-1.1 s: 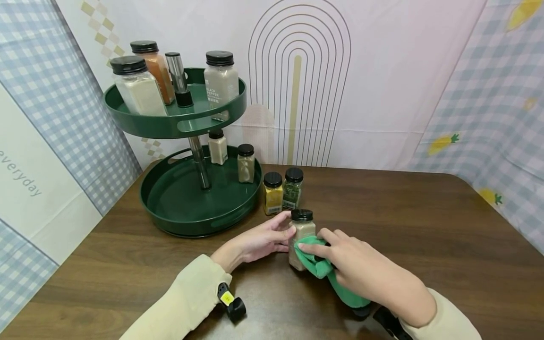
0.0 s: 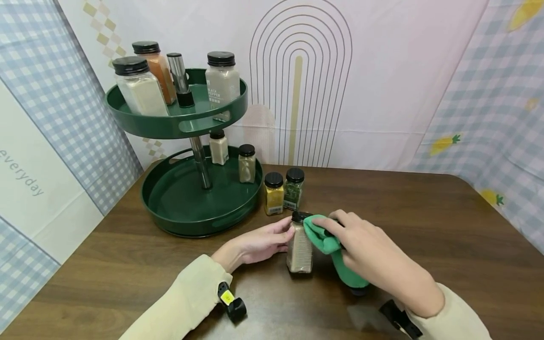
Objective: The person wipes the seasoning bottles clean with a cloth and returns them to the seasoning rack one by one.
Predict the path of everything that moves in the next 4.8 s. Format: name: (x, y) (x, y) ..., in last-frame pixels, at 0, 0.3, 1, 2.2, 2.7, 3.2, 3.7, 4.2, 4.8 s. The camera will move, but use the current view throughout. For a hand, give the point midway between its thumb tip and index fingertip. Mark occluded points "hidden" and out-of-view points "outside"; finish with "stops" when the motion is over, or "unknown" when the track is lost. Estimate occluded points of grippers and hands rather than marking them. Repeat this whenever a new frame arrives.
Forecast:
green cleaning cloth: (337, 251) (331, 259) (337, 289) (338, 273) (334, 259) (338, 279) (338, 289) (332, 253) (339, 273)
right hand: (327, 230) (323, 237) (324, 271) (330, 254) (323, 236) (326, 260) (324, 270) (323, 231) (328, 256)

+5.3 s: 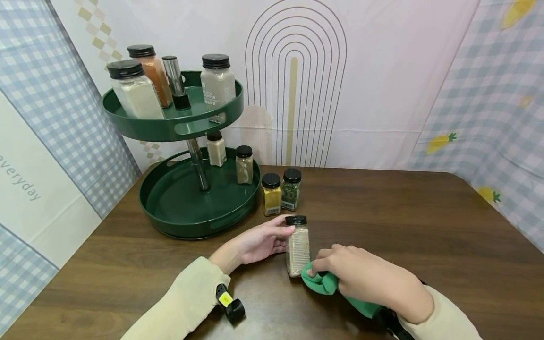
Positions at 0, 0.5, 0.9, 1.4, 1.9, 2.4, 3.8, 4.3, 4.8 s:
green cleaning cloth: (337, 288) (326, 249) (326, 260) (321, 267) (325, 281) (327, 295) (325, 257) (325, 267) (329, 279)
right hand: (329, 276) (321, 236) (315, 240) (312, 252) (317, 268) (318, 284) (318, 236) (315, 250) (319, 262)

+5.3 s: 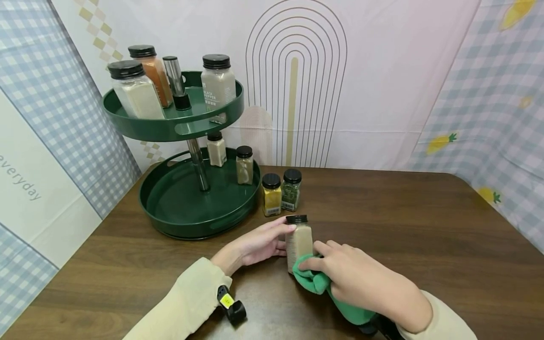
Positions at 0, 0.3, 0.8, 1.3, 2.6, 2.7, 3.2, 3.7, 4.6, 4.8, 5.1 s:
small beige spice jar with black lid: (298, 244) (297, 246) (299, 251) (297, 250) (300, 251) (300, 251) (300, 254) (300, 258) (299, 244) stops
green cleaning cloth: (328, 286) (327, 294) (329, 255) (327, 265) (342, 263) (341, 254) (341, 262) (340, 281) (335, 256) (331, 251) (329, 251)
left hand: (293, 221) (299, 223) (301, 221) (301, 221) (303, 223) (304, 224) (305, 227) (304, 230) (304, 227) (303, 222) (299, 215)
right hand: (320, 271) (321, 283) (322, 234) (316, 245) (330, 245) (331, 235) (331, 243) (325, 263) (328, 235) (323, 230) (324, 233)

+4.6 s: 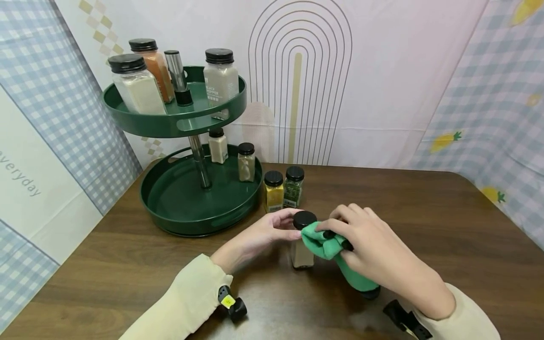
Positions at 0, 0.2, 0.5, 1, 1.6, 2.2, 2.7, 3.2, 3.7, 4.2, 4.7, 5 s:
small beige spice jar with black lid: (302, 243) (302, 242) (301, 239) (300, 234) (301, 240) (302, 242) (302, 237) (299, 238) stops
green cleaning cloth: (338, 255) (334, 250) (332, 250) (334, 271) (326, 245) (325, 256) (325, 278) (328, 294) (345, 248) (326, 259) (324, 273) (325, 277)
left hand: (307, 225) (305, 220) (302, 213) (295, 211) (300, 215) (301, 216) (301, 216) (299, 216) (296, 215) (293, 213) unknown
right hand: (332, 234) (327, 229) (327, 232) (328, 260) (323, 227) (318, 240) (319, 263) (319, 281) (335, 227) (317, 241) (314, 259) (318, 264)

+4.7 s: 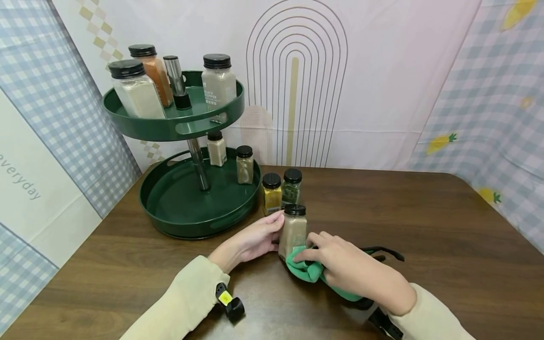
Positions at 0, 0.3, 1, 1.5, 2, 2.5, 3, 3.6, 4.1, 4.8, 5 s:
small beige spice jar with black lid: (294, 235) (295, 236) (297, 237) (296, 233) (295, 235) (295, 237) (295, 238) (293, 234) (289, 209) (285, 212) (286, 214)
green cleaning cloth: (321, 274) (323, 277) (327, 248) (330, 270) (332, 272) (334, 242) (328, 246) (331, 269) (328, 233) (342, 243) (333, 234)
right hand: (312, 260) (316, 265) (321, 230) (320, 258) (325, 259) (327, 225) (321, 231) (323, 256) (333, 217) (337, 228) (332, 218)

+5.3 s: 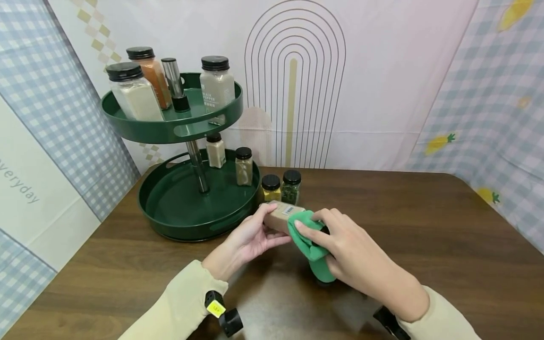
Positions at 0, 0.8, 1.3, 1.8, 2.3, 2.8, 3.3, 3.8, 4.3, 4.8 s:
small beige spice jar with black lid: (282, 217) (284, 218) (287, 219) (283, 221) (284, 215) (279, 208) (264, 197) (224, 179) (212, 185) (222, 193)
green cleaning cloth: (314, 246) (327, 233) (327, 249) (314, 240) (321, 252) (339, 225) (347, 249) (362, 254) stops
left hand: (280, 207) (282, 207) (284, 207) (285, 210) (281, 204) (274, 193) (262, 183) (224, 166) (213, 175) (226, 183)
right hand: (314, 233) (330, 219) (329, 224) (318, 227) (321, 242) (343, 222) (327, 252) (283, 222) (238, 220) (239, 220)

